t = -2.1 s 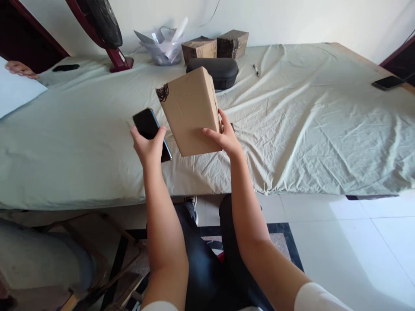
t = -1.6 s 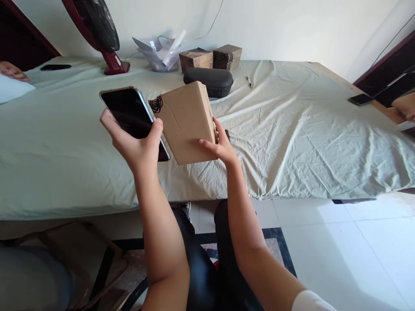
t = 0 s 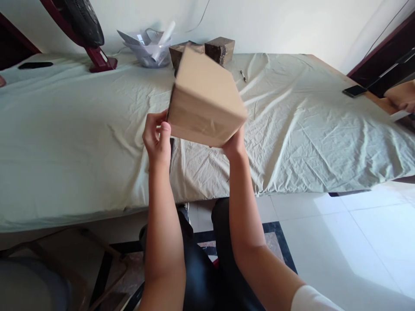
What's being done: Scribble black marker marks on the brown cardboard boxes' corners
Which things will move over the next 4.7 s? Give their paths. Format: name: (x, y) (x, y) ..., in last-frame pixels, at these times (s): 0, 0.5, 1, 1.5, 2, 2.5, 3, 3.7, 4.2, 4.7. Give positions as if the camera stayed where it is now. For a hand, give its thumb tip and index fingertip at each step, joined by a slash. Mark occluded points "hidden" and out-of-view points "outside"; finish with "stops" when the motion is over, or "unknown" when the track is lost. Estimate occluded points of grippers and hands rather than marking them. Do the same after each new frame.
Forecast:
brown cardboard box with scribbled corner: (205, 98) (192, 105) (189, 86) (170, 90) (175, 101) (173, 102) (184, 132) (190, 131) stops
black marker: (222, 131) (222, 131) (222, 131) (222, 131) (222, 131) (222, 131) (222, 131) (224, 133) (223, 136) (226, 143)
right hand: (241, 111)/(213, 108) (234, 105)/(215, 101) unknown

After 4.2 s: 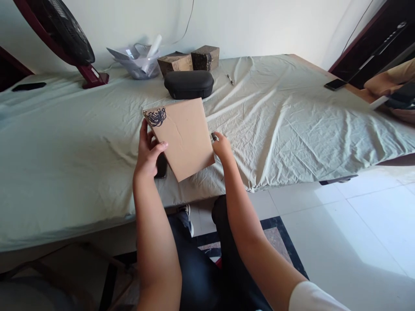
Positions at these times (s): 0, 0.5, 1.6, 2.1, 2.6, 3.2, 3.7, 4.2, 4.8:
brown cardboard box with scribbled corner: (182, 136) (182, 136) (195, 149) (193, 148) (192, 146) (178, 138) (157, 137) (153, 138) (154, 137)
black marker: (215, 137) (217, 144) (203, 139) (214, 129) (242, 112) (220, 143) (209, 138) (210, 140) (216, 145)
left hand: (167, 144)/(149, 119) (166, 143)/(149, 120) (180, 143)/(170, 123) (179, 143)/(169, 123) (172, 146)/(165, 125) (163, 143)/(150, 120) (145, 146)/(124, 122) (140, 146)/(117, 123) (137, 146)/(116, 122)
right hand: (213, 142)/(209, 134) (214, 133)/(207, 133) (186, 129)/(182, 131) (197, 115)/(196, 117) (234, 101)/(231, 98) (218, 148)/(217, 142) (208, 141)/(207, 135) (213, 143)/(208, 142) (225, 148)/(223, 150)

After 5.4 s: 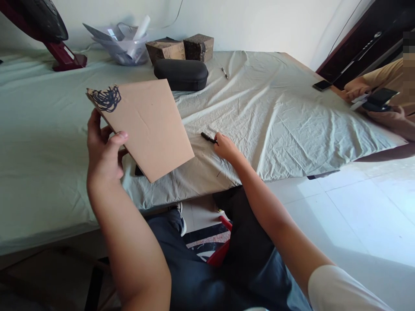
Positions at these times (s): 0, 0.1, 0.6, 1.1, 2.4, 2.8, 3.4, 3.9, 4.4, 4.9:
brown cardboard box with scribbled corner: (147, 127) (149, 126) (150, 127) (150, 127) hidden hidden (165, 119) (166, 119) (179, 114) (179, 132)
black smartphone: (139, 169) (139, 169) (139, 169) (139, 169) (131, 139) (105, 126) (102, 122) (124, 137) (149, 154) (149, 153)
black marker: (209, 139) (209, 138) (205, 133) (216, 142) (223, 144) stops
left hand: (130, 137)/(101, 107) (130, 136)/(103, 106) (131, 137)/(104, 106) (130, 137)/(105, 107) (140, 134)/(111, 120) (112, 124)/(62, 104) (116, 129)/(57, 92) (134, 132)/(97, 110) (160, 149)/(137, 135) (158, 150)/(145, 142)
right hand: (218, 144)/(213, 141) (216, 143)/(212, 139) (204, 134)/(205, 134) (196, 135)/(201, 143) unknown

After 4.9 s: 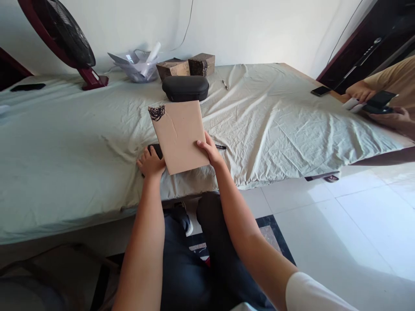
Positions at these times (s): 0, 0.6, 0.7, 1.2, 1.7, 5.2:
brown cardboard box with scribbled corner: (180, 136) (184, 148) (182, 145) (188, 144) (190, 142) (196, 169)
left hand: (163, 153)/(152, 147) (161, 155)/(152, 148) (161, 155)/(151, 148) (163, 154)/(152, 147) (163, 155)/(152, 148) (166, 203)/(177, 197)
right hand: (197, 142)/(195, 129) (204, 159)/(199, 140) (204, 158)/(199, 139) (209, 153)/(201, 141) (210, 152)/(202, 142) (216, 193)/(211, 167)

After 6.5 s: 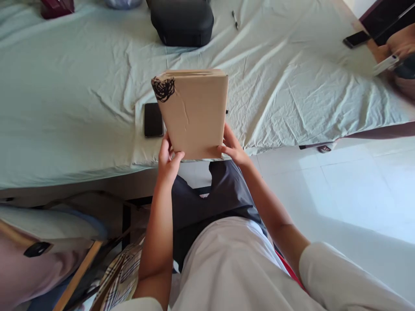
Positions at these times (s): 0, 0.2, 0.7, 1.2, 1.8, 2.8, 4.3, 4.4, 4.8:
brown cardboard box with scribbled corner: (193, 115) (190, 92) (189, 93) (189, 94) (187, 93) (188, 94) (198, 113) (198, 114) (202, 117)
left hand: (185, 150)/(172, 129) (184, 131)/(169, 107) (175, 126)/(173, 107) (172, 124)/(174, 107) (173, 127)/(172, 109) (173, 128)/(172, 110) (180, 144)/(174, 116) (181, 144)/(175, 116) (177, 135)/(181, 121)
right hand: (216, 147)/(216, 116) (214, 124)/(207, 102) (213, 117)/(206, 100) (213, 117)/(208, 101) (213, 118)/(207, 102) (214, 118)/(207, 103) (230, 120)/(214, 117) (230, 119)/(213, 116) (237, 113)/(216, 113)

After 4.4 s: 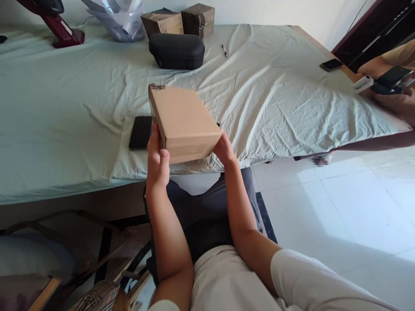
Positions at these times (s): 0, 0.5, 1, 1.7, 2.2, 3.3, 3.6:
brown cardboard box with scribbled corner: (183, 124) (188, 126) (190, 120) (176, 124) (178, 117) (187, 149) (189, 148)
left hand: (161, 153)/(158, 125) (156, 143)/(166, 130) (172, 148)/(165, 126) (166, 147)/(152, 129) (169, 147)/(154, 137) (171, 149)/(151, 137) (182, 149)/(158, 136)
right hand: (218, 128)/(202, 127) (223, 121)/(204, 124) unknown

